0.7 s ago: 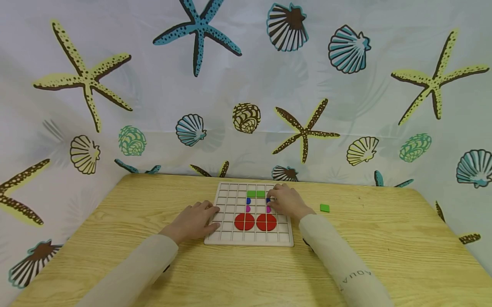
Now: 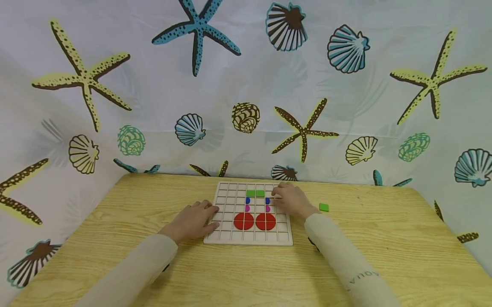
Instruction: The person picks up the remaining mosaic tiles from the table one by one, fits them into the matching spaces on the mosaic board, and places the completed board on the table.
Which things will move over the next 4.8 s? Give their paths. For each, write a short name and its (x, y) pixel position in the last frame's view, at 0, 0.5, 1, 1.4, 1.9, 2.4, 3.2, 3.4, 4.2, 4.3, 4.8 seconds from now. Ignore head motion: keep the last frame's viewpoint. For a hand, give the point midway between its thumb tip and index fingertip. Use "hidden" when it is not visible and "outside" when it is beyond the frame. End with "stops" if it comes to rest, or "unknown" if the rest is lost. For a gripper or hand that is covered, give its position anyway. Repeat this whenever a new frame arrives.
green square tile: (324, 207) (324, 207) (324, 207) (324, 207) (324, 207) (324, 206) (315, 204) (306, 203) (282, 197) (279, 195) (273, 193)
right hand: (257, 194) (269, 194) (284, 197) (294, 198) (302, 202) (303, 203) (295, 200) (288, 198) (265, 192) (263, 192) (257, 190)

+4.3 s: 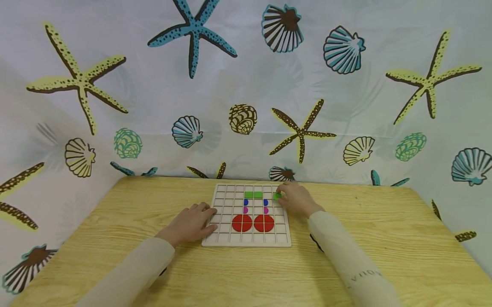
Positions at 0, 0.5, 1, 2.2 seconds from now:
green square tile: (278, 196) (271, 194) (268, 195) (267, 195)

